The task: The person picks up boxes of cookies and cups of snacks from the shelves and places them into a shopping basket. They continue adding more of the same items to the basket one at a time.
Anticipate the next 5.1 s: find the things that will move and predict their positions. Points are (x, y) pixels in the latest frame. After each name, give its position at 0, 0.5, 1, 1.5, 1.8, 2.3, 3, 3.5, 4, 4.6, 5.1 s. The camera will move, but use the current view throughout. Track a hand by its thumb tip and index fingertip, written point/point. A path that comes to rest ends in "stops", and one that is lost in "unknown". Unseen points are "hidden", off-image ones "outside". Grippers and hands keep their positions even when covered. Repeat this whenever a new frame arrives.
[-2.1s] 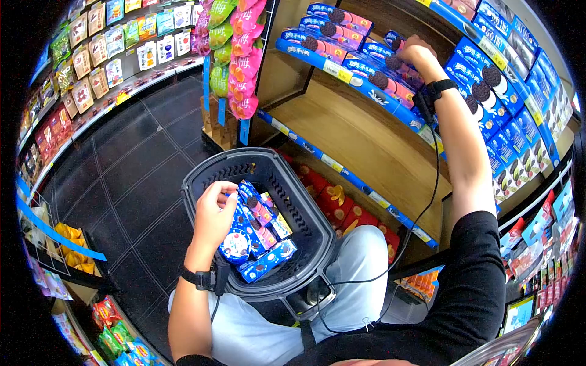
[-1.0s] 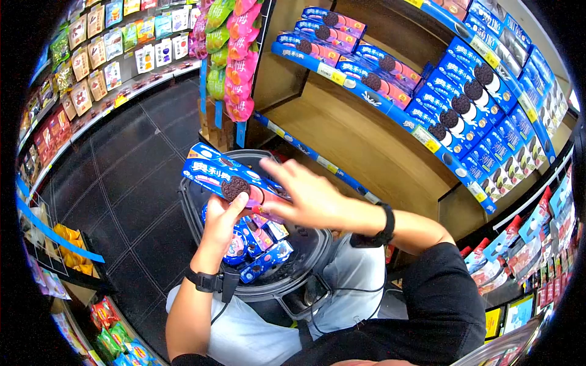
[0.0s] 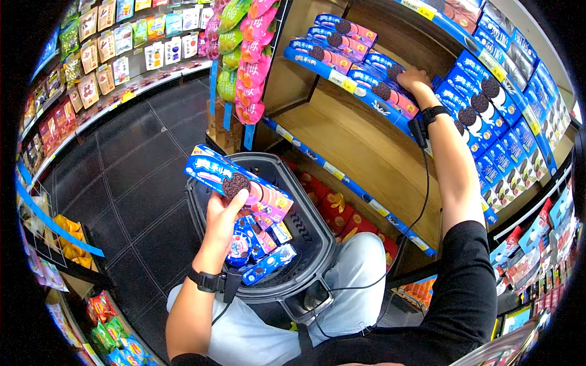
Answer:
blue and pink Oreo box: (239, 185) (246, 185) (243, 186) (245, 195) (237, 199) (228, 196) (224, 189) (224, 188) (224, 187) (223, 188) (218, 189)
blue and pink Oreo box: (393, 72) (394, 72) (389, 73) (267, 180) (259, 186) (253, 179) (248, 174) (247, 173) (247, 172) (247, 172) (241, 171)
pair of blue and pink Oreo boxes: (342, 34) (342, 34) (342, 34) (342, 34) (342, 34) (342, 34) (342, 34) (338, 33) (337, 33) (337, 33) (361, 31)
left hand: (243, 187)/(241, 179) (249, 188)/(247, 180) (245, 186)/(248, 179) (249, 193)/(247, 181) (249, 192)/(249, 179) (241, 189)/(242, 175) (237, 183)/(236, 171) (238, 182)/(237, 170) (236, 181)/(236, 169) (236, 181)/(235, 169) (231, 180)/(230, 167)
right hand: (397, 73)/(408, 73) (397, 67)/(409, 69) (397, 77)/(416, 80) (282, 183)/(285, 190) (268, 200)/(271, 184) (333, 78)/(340, 70) (355, 43)/(372, 27) (359, 41)/(374, 26) (355, 39)/(366, 26) (351, 40)/(367, 25) (376, 45)/(385, 41)

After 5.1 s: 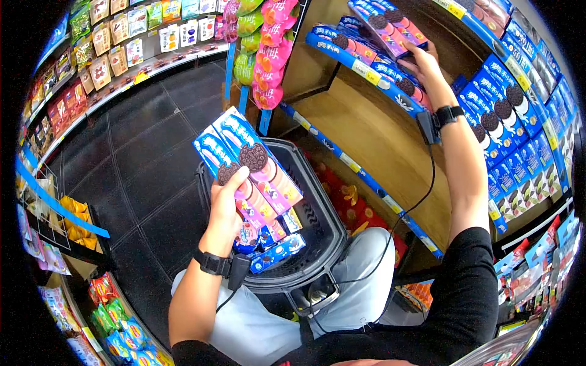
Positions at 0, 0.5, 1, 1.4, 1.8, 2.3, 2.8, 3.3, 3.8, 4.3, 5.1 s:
blue and pink Oreo box: (231, 176) (228, 177) (215, 175) (207, 175) (211, 176) (219, 176) (221, 176) (220, 175) (249, 184) (241, 182) (248, 188)
blue and pink Oreo box: (256, 158) (250, 157) (240, 151) (233, 152) (236, 153) (243, 157) (243, 157) (240, 160) (274, 181) stops
pair of blue and pink Oreo boxes: (388, 22) (404, 31) (346, 156) (289, 206) (282, 200) (279, 208) (282, 196) (284, 196) (292, 184) stops
left hand: (245, 167)/(245, 154) (238, 166)/(241, 154) (223, 161)/(226, 150) (216, 162)/(217, 152) (220, 162)/(221, 153) (228, 164)/(230, 157) (229, 163)/(232, 157) (230, 163)/(233, 157) (265, 181)/(260, 170) (256, 174)/(250, 172) (250, 178)/(252, 178)
right hand: (402, 37)/(411, 34) (421, 50)/(438, 35) (380, 178)/(398, 148) (310, 213)/(316, 188) (297, 202)/(301, 180) (283, 213)/(283, 192) (288, 210)/(295, 193) (293, 213)/(299, 204) (288, 193)/(276, 184) (285, 194)/(289, 182) (274, 201)/(266, 200)

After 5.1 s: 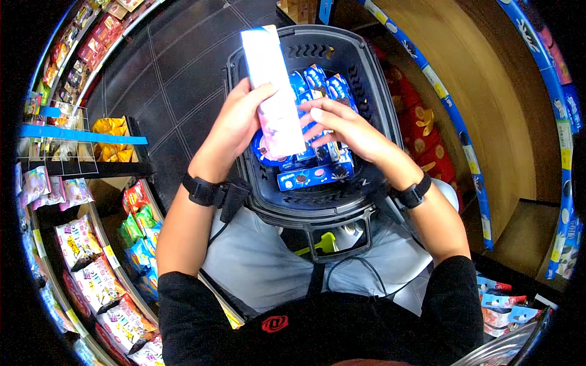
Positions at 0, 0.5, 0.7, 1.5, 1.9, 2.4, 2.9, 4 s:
blue and pink Oreo box: (274, 91) (317, 117) (343, 104) (335, 114) (344, 119) (350, 133) (348, 126) (348, 126)
left hand: (273, 78)/(281, 77) (315, 98)/(323, 100) (313, 97)/(305, 91) (296, 100)/(295, 88) (296, 101)/(296, 89) (287, 103)/(287, 88) (255, 86)/(251, 67) (245, 130)/(245, 130)
right hand: (309, 114)/(303, 109) (320, 120)/(319, 102) (340, 110)/(358, 85) (333, 133)/(339, 115) (336, 128)/(338, 123) (350, 111)/(353, 105) (364, 112)/(369, 105) (390, 112)/(386, 81)

